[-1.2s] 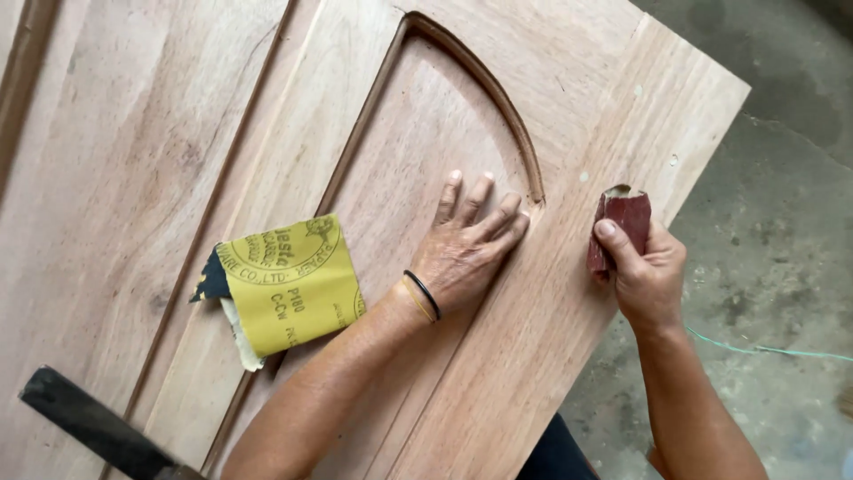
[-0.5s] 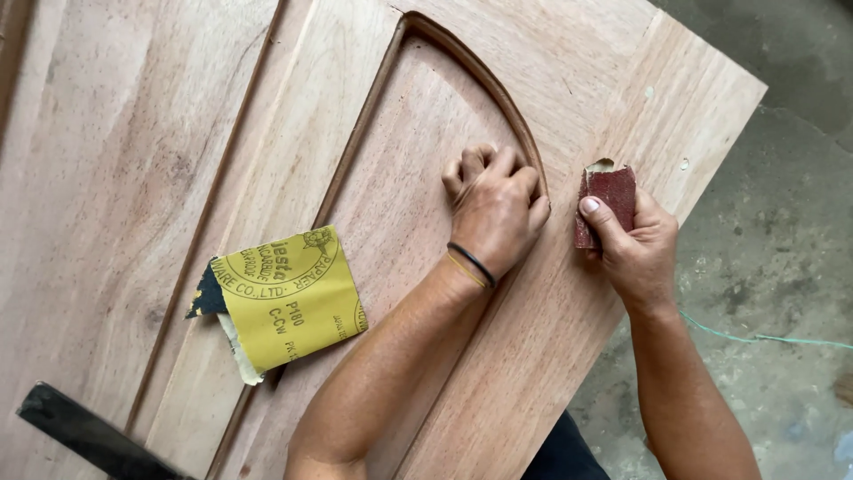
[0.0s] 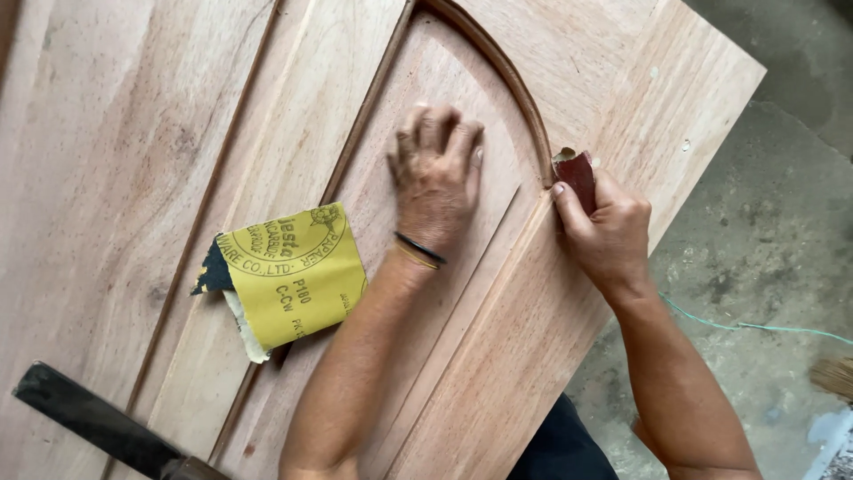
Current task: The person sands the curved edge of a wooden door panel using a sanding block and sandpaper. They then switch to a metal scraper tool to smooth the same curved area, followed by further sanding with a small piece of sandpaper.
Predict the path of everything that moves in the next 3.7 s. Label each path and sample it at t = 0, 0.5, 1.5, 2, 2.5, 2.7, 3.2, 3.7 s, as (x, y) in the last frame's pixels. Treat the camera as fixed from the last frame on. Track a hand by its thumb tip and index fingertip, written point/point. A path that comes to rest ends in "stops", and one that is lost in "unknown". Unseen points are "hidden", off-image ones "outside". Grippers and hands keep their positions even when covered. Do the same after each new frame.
dark red sandpaper sanding block: (574, 184) (564, 176) (560, 160) (558, 151) (550, 144) (533, 70) (547, 117) (560, 160)
left hand: (475, 144)/(474, 132) (377, 128)/(312, 77) (371, 121)/(308, 73) (374, 119)/(309, 70) (372, 122)/(309, 75) (372, 121)/(307, 74) stops

